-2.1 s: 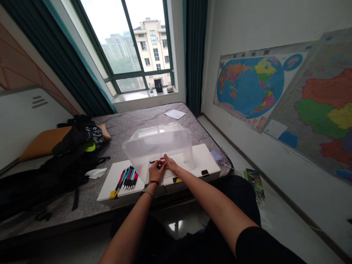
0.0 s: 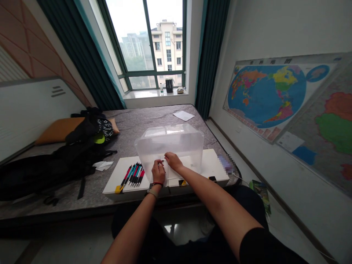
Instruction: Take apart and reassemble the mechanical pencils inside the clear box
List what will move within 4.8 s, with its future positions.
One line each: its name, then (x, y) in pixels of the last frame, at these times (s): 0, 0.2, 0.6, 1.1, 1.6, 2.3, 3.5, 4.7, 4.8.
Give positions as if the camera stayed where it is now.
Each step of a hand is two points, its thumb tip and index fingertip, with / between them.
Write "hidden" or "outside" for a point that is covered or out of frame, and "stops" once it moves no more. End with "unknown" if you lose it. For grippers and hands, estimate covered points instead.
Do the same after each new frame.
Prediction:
red mechanical pencil: (127, 175) (127, 175) (127, 175) (127, 175) (127, 175) (127, 175) (128, 171) (173, 163) (173, 163)
left hand: (160, 165)/(163, 162) (166, 165)/(166, 161) (169, 164)/(169, 159) (168, 163)/(169, 160) (170, 163)/(171, 161) (172, 166)/(170, 173) (132, 169)/(129, 169) (174, 166)/(174, 162) (175, 166)/(173, 162)
right hand: (166, 157)/(164, 157) (173, 159)/(173, 160) (177, 158)/(176, 161) (176, 161)/(175, 163) (172, 165)/(171, 165) (176, 162)/(176, 162) (177, 162)/(176, 162) (177, 158)/(178, 167) (177, 158)/(178, 167)

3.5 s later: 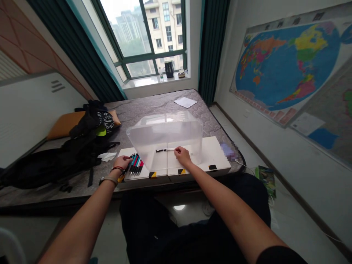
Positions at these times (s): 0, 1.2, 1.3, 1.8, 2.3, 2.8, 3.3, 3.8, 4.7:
red mechanical pencil: (128, 162) (171, 153) (171, 153) (171, 154) (171, 153) (173, 156) (171, 154) stops
left hand: (133, 160)/(129, 160) (172, 156)/(172, 152) (173, 156)/(171, 152) stops
right hand: (176, 152)/(175, 152) (175, 148)/(176, 157) (175, 148)/(176, 157) (176, 148)/(176, 156) (176, 147)/(177, 155) (176, 147)/(177, 155) (176, 147)/(177, 154) (176, 147)/(177, 155) (179, 145)/(180, 151)

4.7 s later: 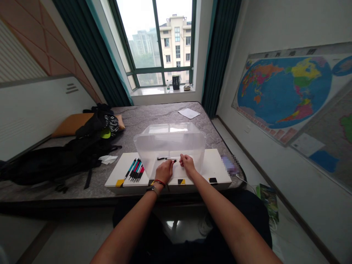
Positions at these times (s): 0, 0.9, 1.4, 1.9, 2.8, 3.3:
right hand: (181, 155)/(181, 161) (179, 175)/(180, 179) (177, 166)/(178, 170) (179, 162)/(181, 166) stops

